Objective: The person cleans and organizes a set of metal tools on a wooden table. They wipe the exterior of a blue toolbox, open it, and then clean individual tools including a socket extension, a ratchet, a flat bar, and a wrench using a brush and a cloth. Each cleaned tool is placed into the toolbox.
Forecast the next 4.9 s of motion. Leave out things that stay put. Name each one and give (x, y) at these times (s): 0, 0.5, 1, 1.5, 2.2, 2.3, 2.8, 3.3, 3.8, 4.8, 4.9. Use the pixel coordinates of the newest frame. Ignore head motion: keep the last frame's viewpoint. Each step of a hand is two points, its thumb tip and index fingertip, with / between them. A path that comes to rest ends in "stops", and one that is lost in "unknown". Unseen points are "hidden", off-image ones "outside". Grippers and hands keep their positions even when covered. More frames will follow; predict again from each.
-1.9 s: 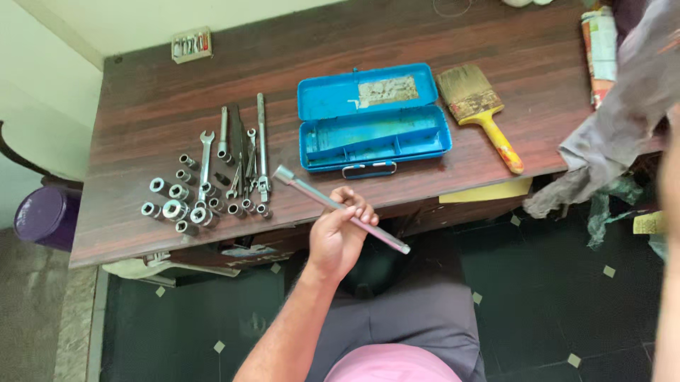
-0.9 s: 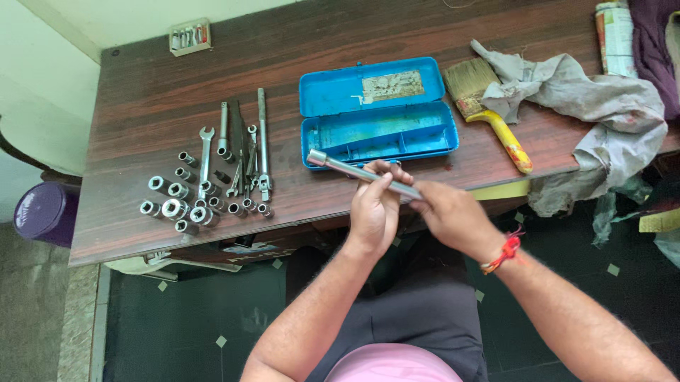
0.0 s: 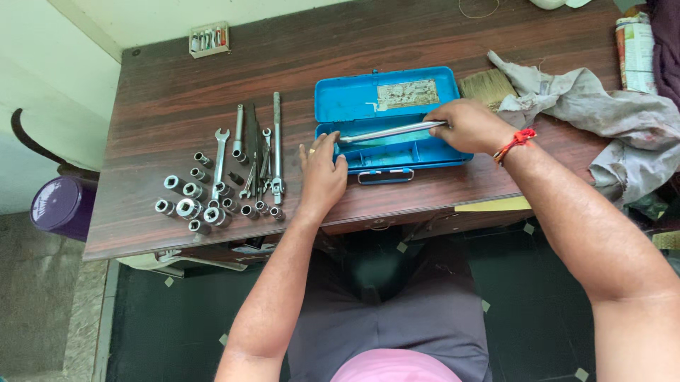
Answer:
long steel socket extension bar: (395, 131) (388, 127) (461, 83) (408, 117) (389, 132) (388, 129) stops
left hand: (341, 156)/(336, 133) (340, 158)/(339, 137) (342, 157)/(341, 135) (334, 157)/(329, 132) (336, 154)/(341, 138) (338, 154)/(344, 139) (342, 154)/(344, 143) (346, 160)/(344, 145) (327, 214)/(332, 206) (315, 236)/(318, 231) (315, 237)/(319, 231)
right hand: (432, 132)/(429, 123) (427, 127)/(425, 119) (504, 83)/(499, 69) (448, 117)/(443, 107) (430, 135)/(431, 125) (430, 133)/(433, 126) (437, 123)/(447, 117) (448, 127)/(458, 123) (346, 154)/(350, 149) (293, 185)/(276, 177) (293, 186)/(276, 177)

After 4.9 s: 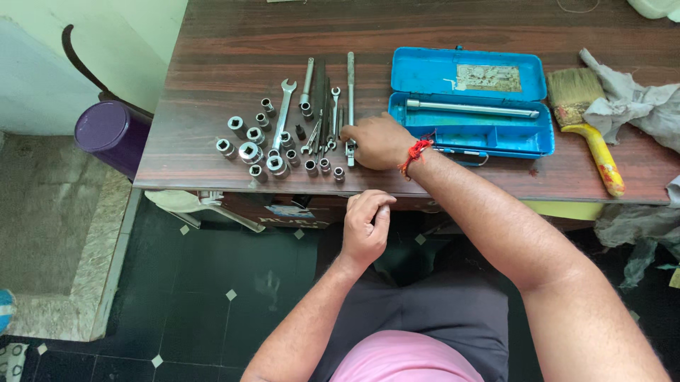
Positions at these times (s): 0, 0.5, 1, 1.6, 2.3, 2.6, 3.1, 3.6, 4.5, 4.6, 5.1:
steel flex-head ratchet handle: (351, 108) (355, 105) (428, 129) (520, 210) (481, 225) (478, 212) (495, 242) (501, 265) (466, 239) (464, 234) (466, 223)
grey cleaning cloth: (648, 115) (648, 115) (648, 115) (648, 115) outside outside outside outside (614, 329) (599, 318) outside
left hand: (387, 205)/(393, 200) (387, 209)/(393, 204) (400, 196)/(407, 184) (505, 226)/(506, 215) (494, 239)/(495, 255) (484, 242)/(482, 249) (492, 264)/(483, 261) (480, 276)/(482, 264) (471, 255)/(470, 250) (469, 250)/(465, 247) (479, 246)/(479, 239)
right hand: (361, 152)/(343, 141) (348, 142)/(354, 140) (465, 136)/(459, 146) (634, 180)/(568, 197) outside outside outside (639, 254)/(577, 263) (539, 249)/(534, 205) (535, 242)/(526, 198) (622, 222)/(605, 189)

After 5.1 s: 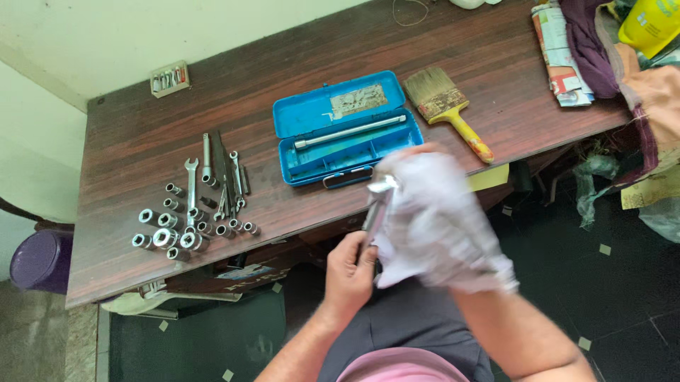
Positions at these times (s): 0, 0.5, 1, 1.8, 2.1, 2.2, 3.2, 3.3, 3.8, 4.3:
steel flex-head ratchet handle: (371, 228) hidden hidden hidden (375, 230) (362, 226) (351, 201) (349, 198) (357, 202) (363, 212)
grey cleaning cloth: (436, 223) (395, 243) (369, 245) (368, 232) (417, 201) (416, 204) (373, 228) (374, 223) (379, 228) (394, 243)
left hand: (373, 247)/(373, 240) (378, 256)/(385, 251) (387, 274)/(384, 250) (379, 256)/(383, 237) (377, 255)/(381, 248) (363, 248)/(367, 239) (348, 200)/(347, 185) (354, 200)/(353, 181) (360, 204)/(358, 191) (335, 189)/(339, 179)
right hand: (418, 198)/(408, 174) (392, 175)/(384, 198) (400, 203)/(394, 175) (369, 214)/(377, 179) (438, 168)/(432, 140) (439, 171)/(424, 142) (348, 224)/(342, 184) (352, 219)/(348, 176) (359, 220)/(355, 172) (375, 236)/(363, 204)

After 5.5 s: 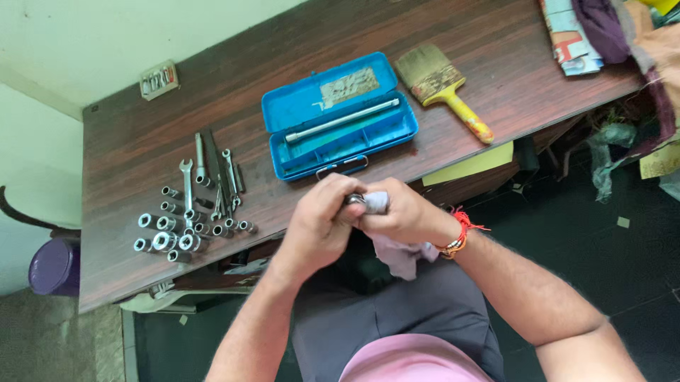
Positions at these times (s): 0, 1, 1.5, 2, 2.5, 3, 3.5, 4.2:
steel flex-head ratchet handle: (361, 202) (323, 212) (302, 218) (307, 206) (307, 231) (339, 217) (298, 254) (354, 231)
grey cleaning cloth: (395, 244) (396, 267) (408, 301) (411, 211) (388, 249) (365, 239) (408, 187) (389, 201)
left hand: (356, 204)/(354, 190) (257, 182)/(264, 166) (214, 192)/(229, 167) (249, 194)/(250, 171) (283, 215)/(308, 207) (349, 225)/(351, 212) (353, 227)/(349, 217) (354, 211)/(355, 210)
right hand: (356, 226)/(364, 227) (367, 250)/(380, 250) (377, 251)/(387, 273) (357, 238)/(374, 235) (396, 201)/(380, 194) (347, 156)/(331, 190) (341, 209)/(349, 196) (443, 143)/(402, 143)

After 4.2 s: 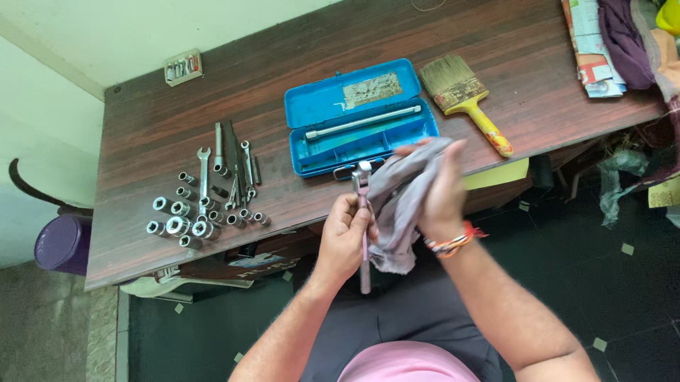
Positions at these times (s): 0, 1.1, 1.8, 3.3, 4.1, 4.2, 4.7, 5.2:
steel flex-head ratchet handle: (363, 228) (320, 184) (342, 203) (344, 204) (339, 209) (339, 207) (290, 220) (310, 225)
grey cleaning cloth: (402, 202) (390, 206) (399, 263) (399, 265) (419, 287) (423, 286) (565, 163) outside
left hand: (365, 208)/(366, 207) (305, 171)/(309, 167) (303, 182)/(318, 158) (306, 188)/(313, 172) (282, 185)/(293, 167) (282, 187)/(293, 168) (257, 207)/(257, 186) (272, 214)/(273, 202)
right hand: (462, 149)/(421, 145) (418, 153)/(396, 161) (363, 221)/(364, 228) (365, 233)/(375, 231) (381, 243)/(386, 248) (382, 242)/(387, 248) (580, 101)/(583, 109) (502, 10)/outside

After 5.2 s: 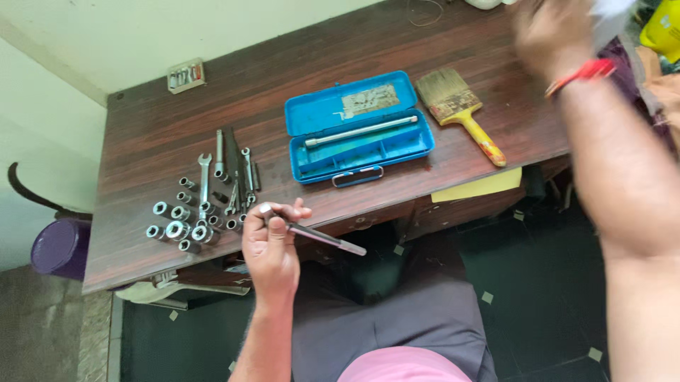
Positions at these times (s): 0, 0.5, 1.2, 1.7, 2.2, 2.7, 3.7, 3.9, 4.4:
steel flex-head ratchet handle: (314, 233) (329, 211) (349, 188) (358, 134) (365, 135) (366, 135) (361, 145) (360, 145) (356, 149)
grey cleaning cloth: (608, 21) (502, 66) stops
left hand: (277, 222)/(278, 211) (267, 200)/(277, 194) (275, 179)/(295, 176) (280, 151)/(279, 138) (286, 171)/(291, 163) (294, 174)/(302, 166) (318, 155)/(311, 139) (322, 154)/(314, 139) (316, 162)/(293, 138)
right hand: (497, 30)/outside (390, 223)/(383, 203) (400, 192)/(404, 185) (401, 129)/(404, 124) (399, 125)/(401, 123) (407, 113)/(401, 116) (405, 140)/(408, 130) (406, 142)/(408, 133) (395, 148)/(397, 140)

